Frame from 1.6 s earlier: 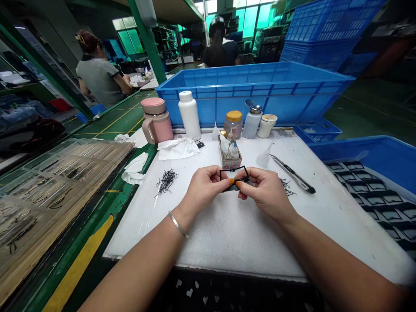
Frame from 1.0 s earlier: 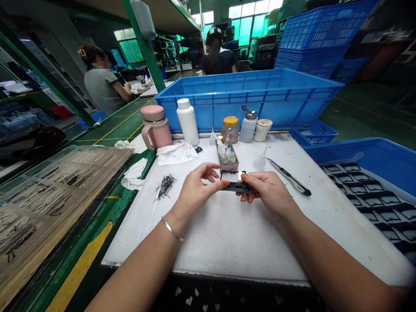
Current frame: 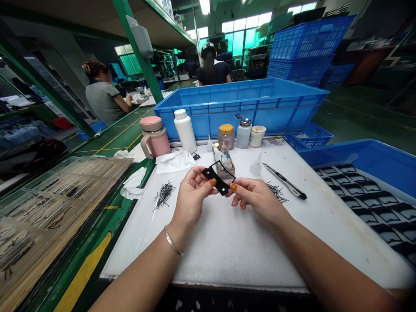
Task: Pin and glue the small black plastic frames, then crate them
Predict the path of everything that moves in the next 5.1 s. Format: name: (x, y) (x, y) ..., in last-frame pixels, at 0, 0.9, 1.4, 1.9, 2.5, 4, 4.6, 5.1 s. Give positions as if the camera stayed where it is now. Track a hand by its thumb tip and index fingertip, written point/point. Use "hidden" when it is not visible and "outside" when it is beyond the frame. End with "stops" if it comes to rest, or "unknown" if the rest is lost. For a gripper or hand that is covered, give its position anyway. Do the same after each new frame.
translucent glue squeeze bottle: (255, 167) (255, 167) (262, 164) (271, 160) (258, 179) (253, 181) (252, 181) hidden
left hand: (215, 180)/(207, 171) (221, 184)/(224, 184) unknown
right hand: (229, 184)/(227, 191) (248, 174)/(245, 178) (251, 172)/(253, 160) (268, 161)/(264, 154) (250, 181)/(250, 173) (244, 184)/(247, 176) (244, 184)/(246, 176) unknown

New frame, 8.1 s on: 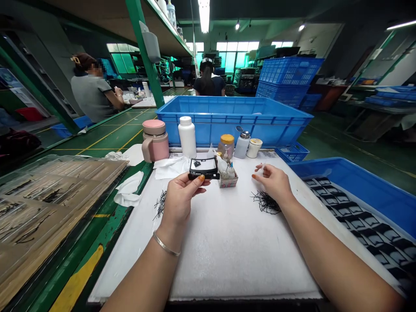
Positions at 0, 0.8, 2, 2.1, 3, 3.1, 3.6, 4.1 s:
small black plastic frame: (203, 168) (213, 175) (221, 182) (221, 182) (220, 181) (220, 181) (207, 170) (209, 172)
thin metal pick: hidden (260, 179) (241, 177) (240, 178) (243, 177) (245, 177) (243, 160) (223, 161)
left hand: (205, 176)/(205, 174) (213, 180)/(215, 181) (221, 187)/(223, 188) (221, 187)/(223, 188) (220, 187)/(222, 188) (220, 187)/(222, 188) (208, 177)/(209, 175) (209, 179)/(211, 177)
right hand: (254, 175)/(256, 169) (261, 155)/(261, 154) (258, 168)/(256, 169) (256, 169)/(254, 169) (261, 167)/(259, 168) (262, 167)/(261, 168) (257, 149)/(255, 151) (230, 160)/(229, 159)

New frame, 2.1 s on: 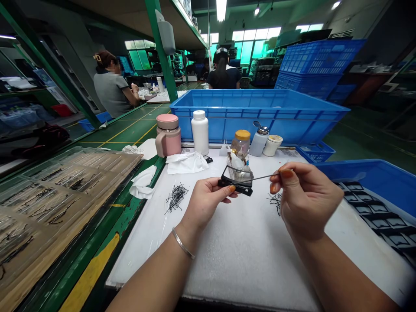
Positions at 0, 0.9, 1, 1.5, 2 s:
small black plastic frame: (236, 181) (235, 180) (235, 180) (221, 168) (224, 169)
thin metal pick: (261, 178) (263, 177) (266, 177) (263, 158) (240, 159)
left hand: (236, 186)/(238, 188) (236, 187)/(237, 187) (236, 186)/(237, 187) (222, 175)/(223, 173) (224, 177)/(225, 175)
right hand: (281, 169)/(278, 169) (287, 167)/(284, 168) (289, 167)/(286, 168) (282, 146)/(279, 148) (247, 157)/(246, 156)

